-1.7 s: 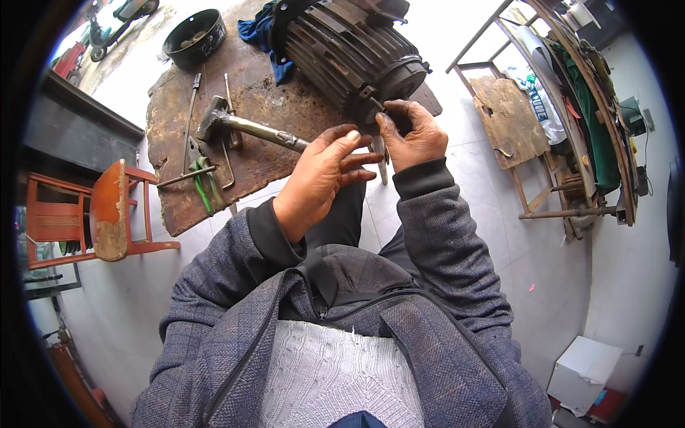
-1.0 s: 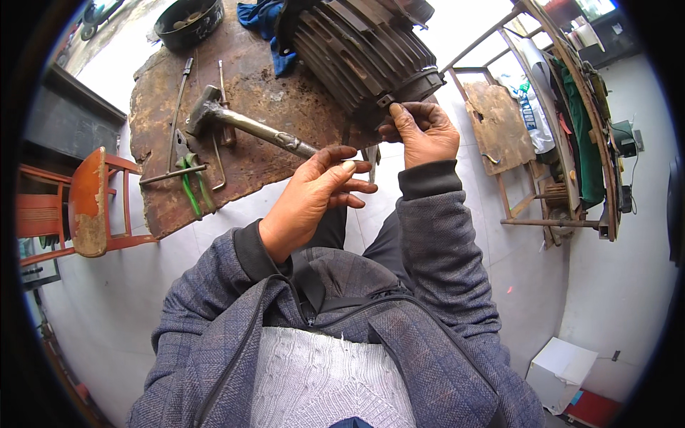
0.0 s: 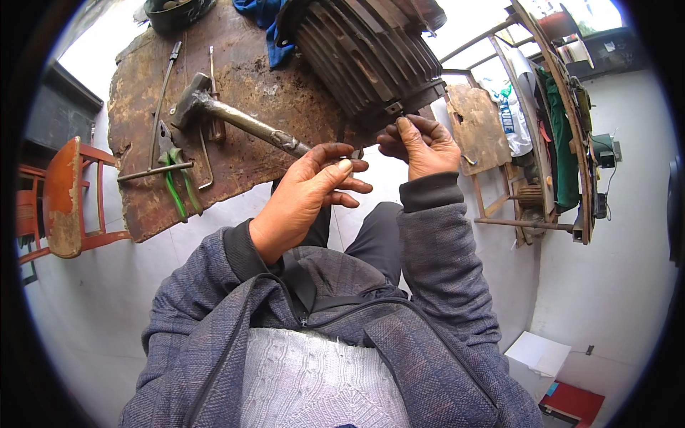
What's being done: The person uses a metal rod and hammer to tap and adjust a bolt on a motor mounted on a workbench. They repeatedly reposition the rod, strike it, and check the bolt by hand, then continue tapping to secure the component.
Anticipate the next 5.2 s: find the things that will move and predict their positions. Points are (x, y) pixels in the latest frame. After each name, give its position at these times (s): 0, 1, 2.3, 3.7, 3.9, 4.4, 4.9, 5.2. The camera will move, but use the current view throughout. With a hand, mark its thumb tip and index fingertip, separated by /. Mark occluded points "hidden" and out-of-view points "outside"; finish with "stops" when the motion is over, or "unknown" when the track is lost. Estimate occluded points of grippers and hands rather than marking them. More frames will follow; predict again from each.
small dark bolt: (400, 116) (403, 118) (394, 117) (389, 118) (393, 114) (388, 107) stops
left hand: (346, 160)/(355, 152) (349, 161)/(358, 153) (334, 120)/(338, 112) (346, 118)/(344, 77) (345, 119)/(348, 73) (379, 97)/(403, 76) (367, 107)/(412, 91) (385, 121)/(413, 110)
right hand: (402, 121)/(405, 120) (416, 115)/(392, 130) (404, 114)/(383, 133) (402, 117)/(373, 130) (401, 114)/(378, 129) (397, 106)/(377, 118) (403, 98)/(367, 124) (412, 115)/(387, 133)

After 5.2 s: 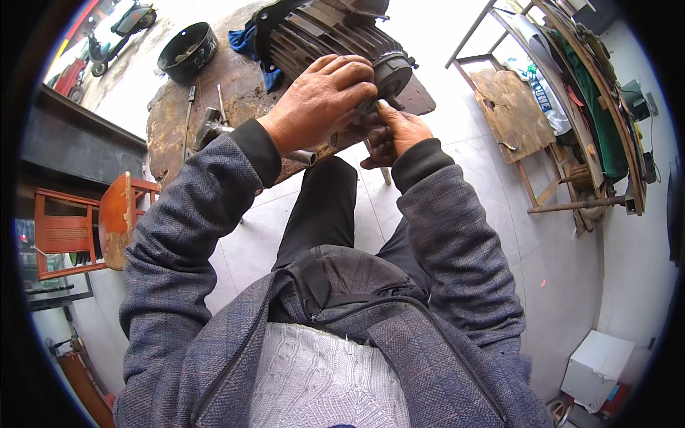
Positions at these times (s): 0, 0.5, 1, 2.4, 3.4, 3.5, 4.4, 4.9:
small dark bolt: (356, 99) (357, 101) (361, 102) (364, 110) (348, 125) stops
left hand: (354, 109)/(372, 91) (334, 103)/(351, 54) (332, 95)/(347, 21) (330, 97)/(347, 29) (321, 114)/(331, 43) (320, 116)/(328, 46) stops
right hand: (382, 97)/(368, 121) (356, 105)/(357, 116) (363, 108)/(369, 114) (371, 104)/(359, 125) (351, 119)/(339, 147) (349, 125)/(337, 151) (344, 128)/(339, 145) (351, 122)/(331, 150)

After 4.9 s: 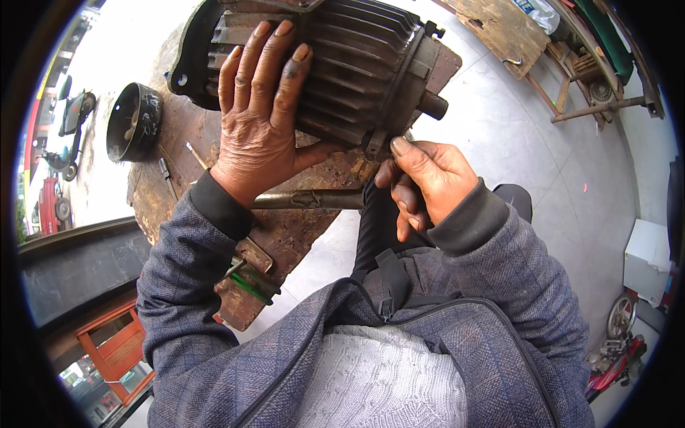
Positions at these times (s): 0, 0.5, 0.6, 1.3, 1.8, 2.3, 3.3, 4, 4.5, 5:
small dark bolt: (390, 148) (389, 149) hidden hidden hidden (407, 104) (411, 109) (408, 105) (406, 102) (399, 96)
left hand: (342, 143)/(315, 43) (344, 144)/(315, 42) (343, 142)/(312, 41) (342, 142)/(312, 41) (346, 138)/(319, 32) (347, 108)/outside (353, 111)/outside unknown
right hand: (397, 139)/(383, 183) (397, 138)/(380, 179) (390, 142)/(383, 176) (387, 140)/(384, 178) (392, 124)/(382, 166) (404, 115)/(422, 106) (415, 124)/(425, 109) (416, 105)/(408, 130) (412, 101)/(407, 127) (408, 100)/(404, 121)

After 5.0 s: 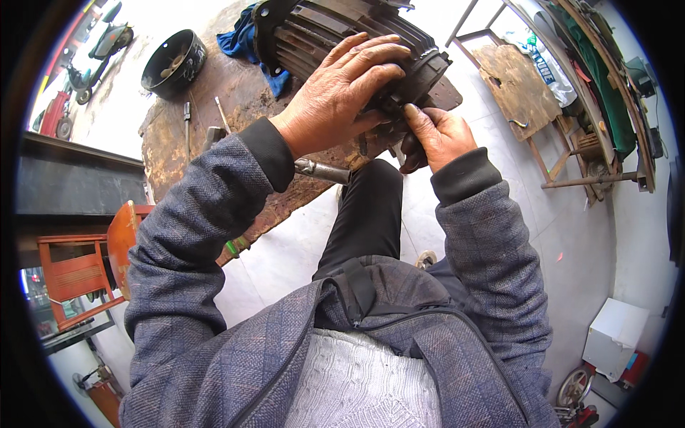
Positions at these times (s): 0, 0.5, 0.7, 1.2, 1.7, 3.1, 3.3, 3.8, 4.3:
left hand: (385, 114)/(406, 76) (390, 113)/(405, 106) (397, 118)/(407, 110) (399, 119)/(406, 111) (396, 120)/(409, 108) (379, 114)/(398, 113) (381, 116)/(401, 102) (379, 114)/(401, 111) (380, 113)/(404, 110)
right hand: (406, 108)/(399, 127) (441, 172)/(436, 182) (443, 187)/(439, 195) (445, 197)/(442, 201) (440, 199)/(439, 201) (458, 200)/(453, 204) (461, 201)/(455, 205) (456, 200)/(451, 205) (455, 202)/(450, 206)

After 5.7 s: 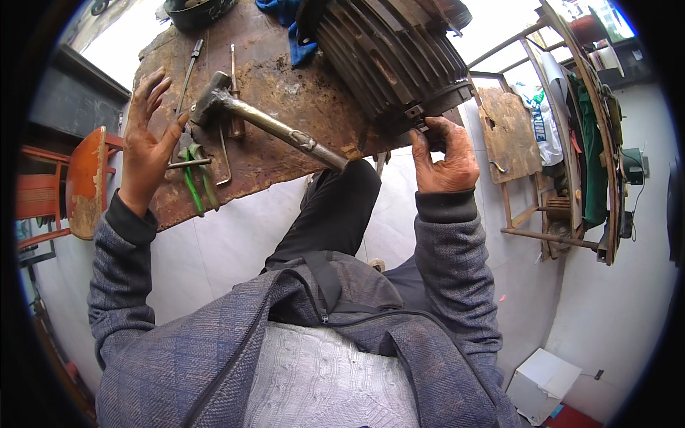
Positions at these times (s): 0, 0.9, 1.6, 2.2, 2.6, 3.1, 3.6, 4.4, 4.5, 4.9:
small dark bolt: (422, 125) (420, 125) (357, 181) (352, 191) (383, 182) hidden hidden hidden hidden hidden
metal-handled hammer: (262, 121) (262, 121) (262, 121) (262, 121) (262, 121) (262, 121) (251, 116) (505, 153) (511, 150) (461, 172)
left hand: (180, 116)/(163, 74) (184, 151)/(165, 109) (334, 198)/(337, 157) (338, 197)/(347, 184) (380, 169)/(381, 163) (285, 98)/(306, 95) (169, 129)/(180, 98) (368, 121)/(392, 70) (390, 123)/(418, 80) (394, 126)/(412, 85)
right hand: (414, 135)/(430, 119) (419, 137)/(431, 129) (374, 198)/(375, 177) (354, 203)/(359, 180) (382, 197)/(387, 173) (456, 153)/(457, 145) (295, 133)/(297, 122) (493, 170)/(499, 163) (503, 168)/(507, 166) (466, 177)/(470, 174)

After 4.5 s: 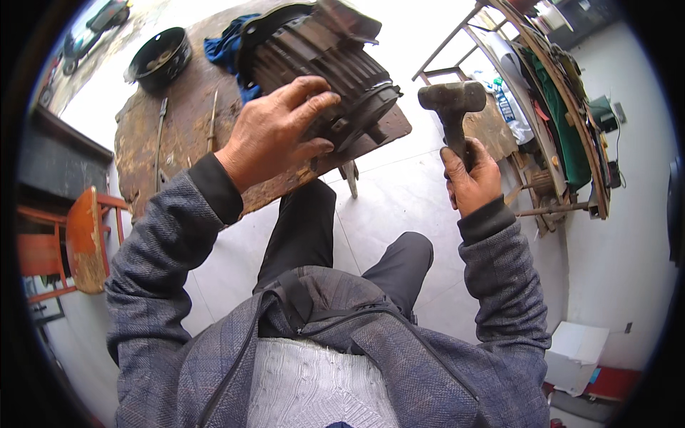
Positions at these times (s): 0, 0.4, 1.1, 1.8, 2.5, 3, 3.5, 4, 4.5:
metal-handled hammer: (455, 134) (437, 161) (405, 204) (405, 203) (406, 185) (406, 189) (408, 190) (449, 138) (413, 109)
left hand: (322, 140)/(333, 97) (330, 142)/(334, 102) (400, 89)/(417, 69) (384, 100)/(395, 91) (380, 103)/(378, 79) (378, 110)/(376, 81) (366, 122)/(373, 71) (297, 155)/(313, 103) (303, 146)/(318, 100)
right hand: (443, 152)/(449, 150) (423, 172)/(428, 169) (400, 186)/(399, 192) (401, 186)/(396, 188) (400, 180)/(395, 184) (398, 184)/(395, 187) (400, 185)/(398, 186) (443, 158)/(441, 154) (412, 126)/(425, 118)

